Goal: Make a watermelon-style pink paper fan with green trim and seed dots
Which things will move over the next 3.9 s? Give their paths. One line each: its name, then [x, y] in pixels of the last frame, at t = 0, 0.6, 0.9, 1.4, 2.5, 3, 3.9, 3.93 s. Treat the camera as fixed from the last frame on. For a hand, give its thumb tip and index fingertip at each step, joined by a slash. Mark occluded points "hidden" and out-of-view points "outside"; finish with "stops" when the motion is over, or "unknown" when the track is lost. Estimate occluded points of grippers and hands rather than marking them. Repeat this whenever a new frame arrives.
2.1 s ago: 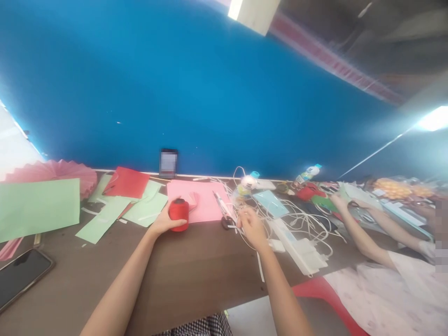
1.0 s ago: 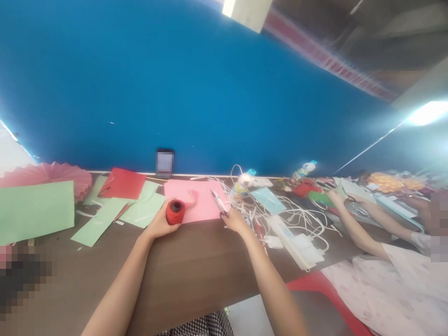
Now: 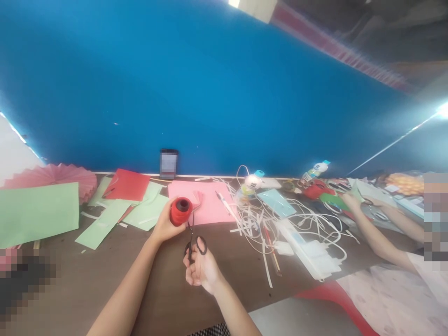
red thread spool: [181, 211] [176, 206] [175, 205] [160, 200] [111, 203] stops
black-handled scissors: [193, 241] [188, 230] [187, 231] [198, 227] [240, 229] stops
pleated pink paper with green trim: [197, 199] [197, 199] [197, 199] [197, 199] [199, 198] [201, 204] [199, 209] [199, 209]
left hand: [184, 219]/[180, 196] [183, 212]/[172, 192] [182, 212]/[171, 192] [169, 205]/[154, 189] [197, 203]/[197, 202] [200, 206]/[201, 207] [196, 219]/[202, 219] [196, 219]/[202, 219]
right hand: [202, 233]/[190, 251] [192, 226]/[183, 237] [189, 229]/[185, 237] [204, 225]/[195, 235] [198, 226]/[198, 225] [215, 215]/[215, 217] [202, 197]/[197, 199] [202, 199]/[197, 202]

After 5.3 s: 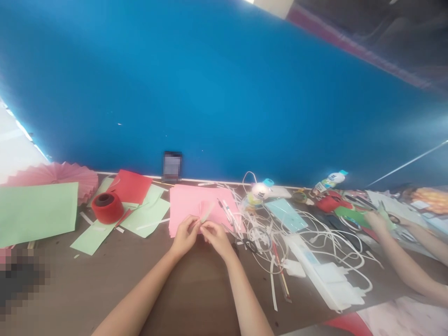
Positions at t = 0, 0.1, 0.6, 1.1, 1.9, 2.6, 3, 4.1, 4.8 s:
pleated pink paper with green trim: [205, 214] [205, 214] [202, 215] [153, 199] [189, 208] [193, 211] [188, 207] [186, 231] [181, 237]
left hand: [200, 221]/[202, 223] [200, 221]/[203, 223] [200, 222]/[201, 222] [162, 203]/[163, 204] [189, 211]/[191, 214] [191, 212]/[191, 219] [186, 210]/[187, 213] [191, 218]/[194, 220] [192, 219]/[193, 225]
right hand: [203, 226]/[201, 230] [205, 224]/[204, 229] [205, 222]/[203, 228] [189, 196]/[184, 191] [192, 212]/[189, 213] [195, 220]/[194, 222] [196, 221]/[195, 225] [200, 221]/[195, 221] [195, 223]/[192, 226]

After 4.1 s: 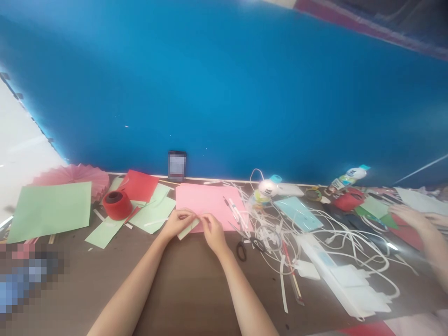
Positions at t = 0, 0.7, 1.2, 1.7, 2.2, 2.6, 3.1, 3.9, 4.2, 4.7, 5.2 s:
pleated pink paper with green trim: [190, 227] [185, 233] [186, 235] [187, 237] [185, 240] [183, 243] [190, 244] [189, 242] [187, 245] [184, 247] [182, 247]
left hand: [195, 215]/[198, 217] [196, 216]/[198, 222] [196, 216]/[195, 219] [196, 216]/[196, 225] [196, 222]/[195, 229] [197, 224]/[196, 232] [199, 227]/[200, 230] [190, 216]/[196, 213] [188, 216]/[192, 216] [187, 220]/[187, 221] [187, 215]/[187, 216]
right hand: [204, 218]/[199, 218] [200, 220]/[196, 223] [200, 219]/[198, 222] [201, 218]/[198, 221] [196, 224]/[191, 229] [195, 221]/[192, 222] [200, 217]/[198, 219] [202, 217]/[200, 219] [199, 220]/[198, 223] [197, 229]/[198, 233] [194, 236]/[196, 242]

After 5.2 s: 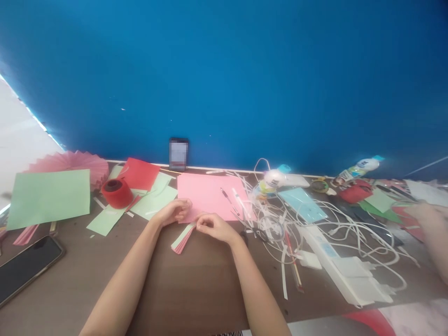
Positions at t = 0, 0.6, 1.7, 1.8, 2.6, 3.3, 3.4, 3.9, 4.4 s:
pleated pink paper with green trim: [185, 236] [186, 239] [196, 223] [197, 222] [201, 226] [200, 226] stops
left hand: [190, 204]/[189, 206] [189, 202]/[193, 204] [203, 214]/[204, 210] [204, 213]/[205, 212] [207, 212]/[206, 214] [205, 206]/[203, 214] [204, 206]/[202, 213] [203, 204]/[201, 211] [203, 204]/[201, 210]
right hand: [197, 226]/[198, 231] [193, 223]/[192, 226] [205, 208]/[204, 211] [206, 207]/[204, 210] [205, 207]/[202, 211] [211, 203]/[214, 199] [210, 204]/[212, 202] [212, 206]/[212, 202] [207, 212]/[207, 209]

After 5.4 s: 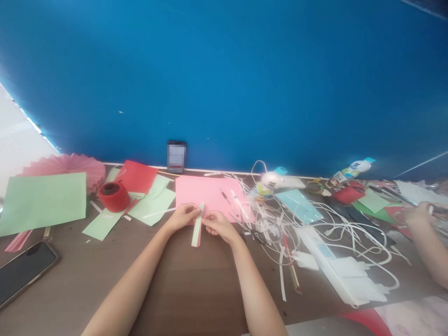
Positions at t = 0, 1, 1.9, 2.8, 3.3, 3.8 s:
pleated pink paper with green trim: [198, 226] [197, 227] [198, 225] [198, 218] [197, 215] [193, 218]
left hand: [202, 208]/[200, 213] [201, 208]/[200, 213] [201, 209]/[205, 212] [198, 205]/[201, 206] [195, 202]/[197, 205] [191, 199]/[194, 206]
right hand: [203, 218]/[205, 220] [200, 215]/[199, 217] [202, 212]/[203, 215] [207, 211]/[209, 215] [211, 209]/[213, 214] [211, 210]/[212, 215]

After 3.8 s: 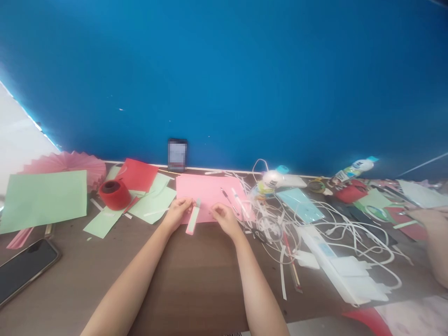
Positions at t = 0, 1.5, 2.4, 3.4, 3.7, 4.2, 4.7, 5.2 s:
pleated pink paper with green trim: [194, 217] [189, 218] [202, 217] [203, 212] stops
left hand: [192, 197]/[195, 205] [174, 211]/[184, 208] [194, 208]/[193, 211] [199, 204]/[199, 206] [198, 199]/[199, 207] [200, 203]/[201, 208] [201, 204]/[200, 213] [201, 207]/[204, 211]
right hand: [212, 208]/[213, 213] [195, 212]/[194, 214] [209, 211]/[208, 210] [204, 210]/[202, 212] [203, 210]/[200, 211] [201, 211]/[200, 213] [201, 210]/[202, 217] [204, 208]/[205, 214]

